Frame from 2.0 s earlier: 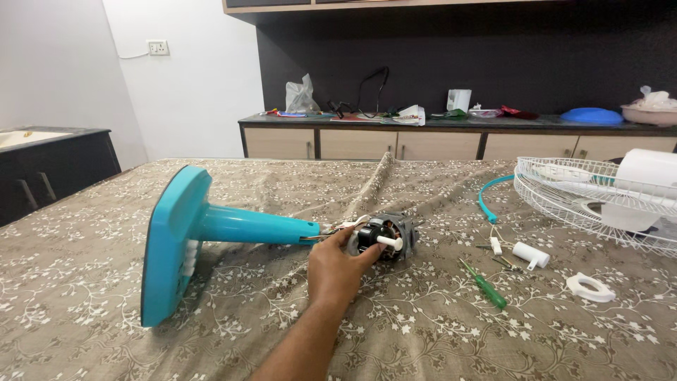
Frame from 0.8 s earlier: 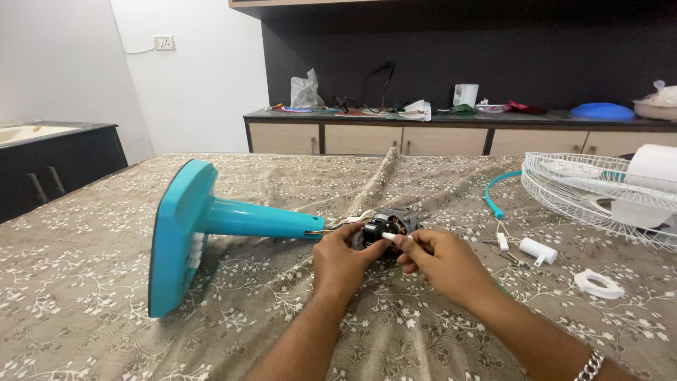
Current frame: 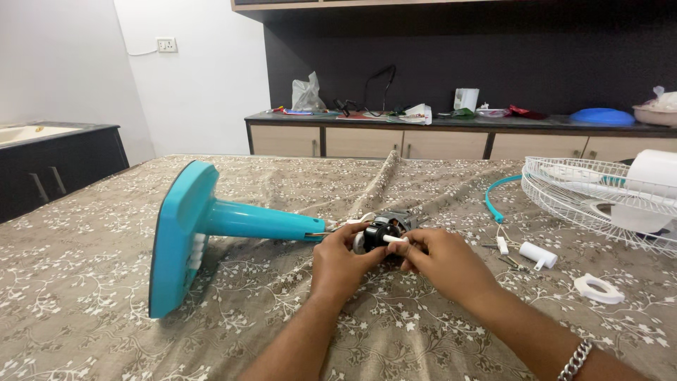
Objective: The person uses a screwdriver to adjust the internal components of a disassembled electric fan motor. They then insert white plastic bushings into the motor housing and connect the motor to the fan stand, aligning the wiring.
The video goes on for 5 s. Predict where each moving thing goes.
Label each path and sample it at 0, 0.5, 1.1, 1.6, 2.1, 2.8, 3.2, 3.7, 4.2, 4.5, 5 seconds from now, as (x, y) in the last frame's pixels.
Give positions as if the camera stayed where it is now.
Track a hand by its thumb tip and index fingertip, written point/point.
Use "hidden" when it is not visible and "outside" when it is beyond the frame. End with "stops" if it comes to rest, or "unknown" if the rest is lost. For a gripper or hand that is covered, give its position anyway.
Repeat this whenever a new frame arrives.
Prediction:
green screwdriver: hidden hidden hidden (489, 284) (426, 237) (414, 240) (418, 241) (413, 236) (403, 239) (394, 232) (394, 235)
left hand: (390, 250)/(366, 224) (385, 247)/(368, 219) (385, 250)/(369, 222) (368, 239)/(368, 219) (381, 236)/(368, 224) (376, 234)/(369, 224) (376, 235)/(370, 226) (377, 237)/(371, 225) (374, 237)/(371, 228) (374, 234)/(369, 227) (388, 250)/(372, 228)
right hand: (394, 247)/(403, 258) (393, 242)/(406, 250) (399, 246)/(404, 243) (469, 280)/(482, 267) (431, 238)/(429, 238) (413, 241)/(412, 237) (409, 240)/(409, 235) (402, 245)/(409, 236) (404, 244)/(405, 241) (399, 232)/(406, 242) (398, 238)/(399, 243)

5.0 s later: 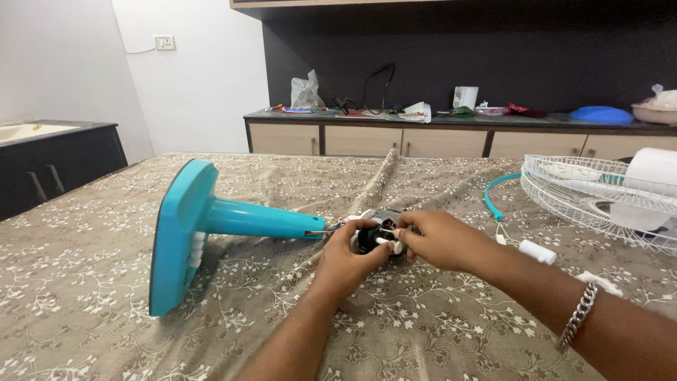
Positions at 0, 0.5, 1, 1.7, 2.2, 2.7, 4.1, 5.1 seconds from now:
green screwdriver: (396, 232) (400, 231) (400, 227) (409, 230) (403, 233) (390, 231) (401, 233) (409, 234)
left hand: (389, 246)/(374, 225) (400, 254)/(349, 219) (399, 254)/(359, 229) (400, 254)/(361, 227) (400, 253)/(362, 227) (403, 258)/(362, 228) (407, 258)/(372, 220) (406, 263)/(373, 232)
right hand: (400, 234)/(401, 240) (400, 232)/(399, 230) (406, 232)/(398, 222) (405, 235)/(414, 233) (399, 227)/(411, 250) (399, 231)/(407, 237) (403, 236)/(402, 233) (404, 236)/(409, 232)

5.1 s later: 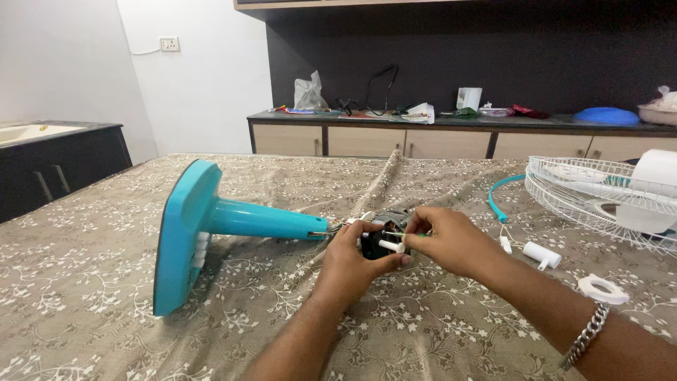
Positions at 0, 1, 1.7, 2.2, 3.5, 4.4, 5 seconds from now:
fan motor assembly: (388, 234) (389, 236) (388, 236) (392, 236) (389, 235) (401, 240) (402, 240)
green screwdriver: (411, 235) (397, 235) (401, 233) hidden (508, 269) stops
left hand: (408, 264)/(375, 233) (386, 279)/(382, 231) (386, 279)/(382, 227) (352, 242)/(345, 205) (300, 226)/(296, 220) (310, 247)/(304, 240) (265, 223)/(261, 250)
right hand: (406, 237)/(411, 234) (402, 233)/(411, 246) (401, 227)/(412, 246) (466, 231)/(459, 224) (364, 262)/(379, 220) (399, 269)/(397, 216) (406, 269)/(403, 217)

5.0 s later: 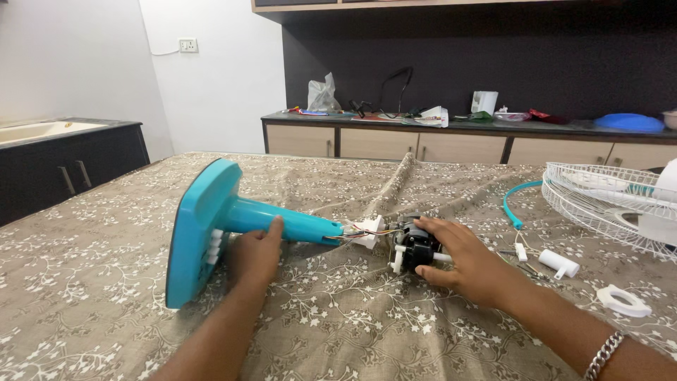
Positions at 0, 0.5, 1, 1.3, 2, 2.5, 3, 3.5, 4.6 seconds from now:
fan motor assembly: (416, 243) (416, 242) (415, 247) (409, 243) (412, 241) (412, 242) (420, 244) (430, 247) (436, 246)
left hand: (279, 223)/(275, 249) (277, 211)/(271, 221) (306, 235)/(300, 248) (339, 244)/(333, 224) (344, 234)/(334, 240) (294, 210)/(285, 218) (289, 210)/(274, 213) (290, 207)/(275, 203) (293, 206)/(284, 205)
right hand: (419, 272)/(417, 221) (415, 270)/(410, 231) (411, 269)/(406, 232) (416, 220)/(424, 206) (407, 220)/(421, 232) (399, 231)/(412, 233) (415, 244)/(423, 219) (432, 257)/(438, 219) (433, 251)/(443, 217)

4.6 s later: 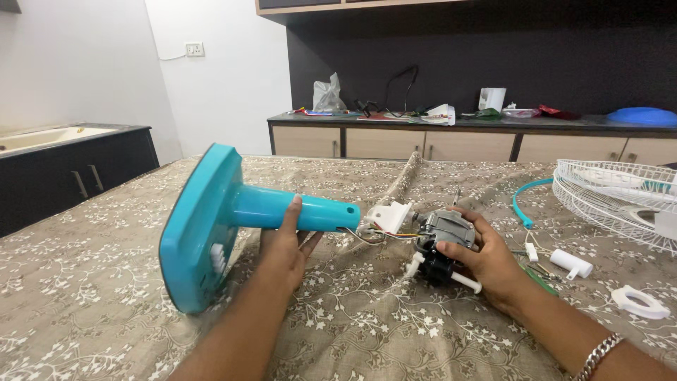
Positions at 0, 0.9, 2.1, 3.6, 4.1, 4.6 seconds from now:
teal fan stand: (238, 206) (257, 214) (257, 209) (255, 211) (255, 211) (261, 211)
fan motor assembly: (443, 241) (437, 254) (430, 254) (434, 211) (430, 240) (436, 243)
left hand: (298, 202)/(289, 202) (429, 310)/(413, 223) (299, 209)/(293, 216) (370, 216)/(375, 229) (370, 236)/(368, 241) (322, 213)/(308, 225)
right hand: (440, 246)/(450, 212) (423, 241)/(442, 224) (443, 285)/(416, 230) (446, 197)/(433, 183) (435, 222)/(428, 240) (439, 234)/(434, 247)

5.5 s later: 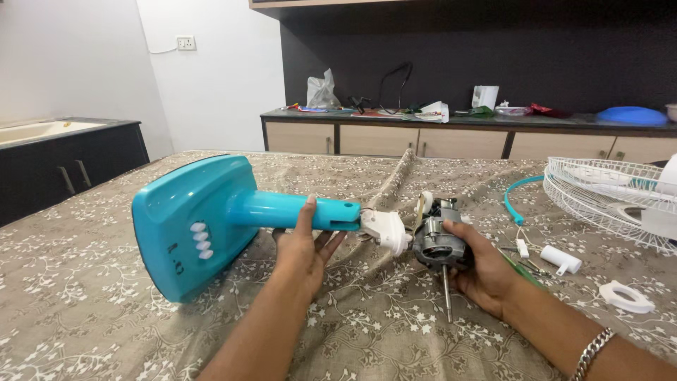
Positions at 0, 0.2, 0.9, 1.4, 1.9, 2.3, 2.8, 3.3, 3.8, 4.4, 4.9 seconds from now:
teal fan stand: (243, 208) (242, 207) (231, 202) (227, 204) (234, 202) (235, 200) (245, 203) (231, 202) (240, 207) (246, 210) (248, 210)
fan motor assembly: (441, 237) (440, 235) (441, 237) (446, 231) (443, 231) (445, 229) (444, 232) (443, 234) (449, 234) (454, 231) (459, 231)
left hand: (313, 201)/(296, 210) (316, 203)/(294, 205) (315, 213)/(322, 209) (331, 216)/(343, 202) (337, 213)/(347, 198) (330, 207)/(343, 201) (323, 203)/(334, 206) (298, 204)/(299, 202) (353, 226)/(327, 207) (363, 208)/(330, 202) (313, 208)/(336, 197)
right hand: (450, 223)/(432, 235) (448, 225)/(433, 235) (448, 229)/(434, 238) (457, 222)/(436, 229) (453, 225)/(439, 232) (457, 225)/(436, 229) (458, 223)/(435, 228) (454, 226)/(432, 234) (465, 219)/(441, 224) (473, 213)/(445, 221) (477, 209)/(448, 226)

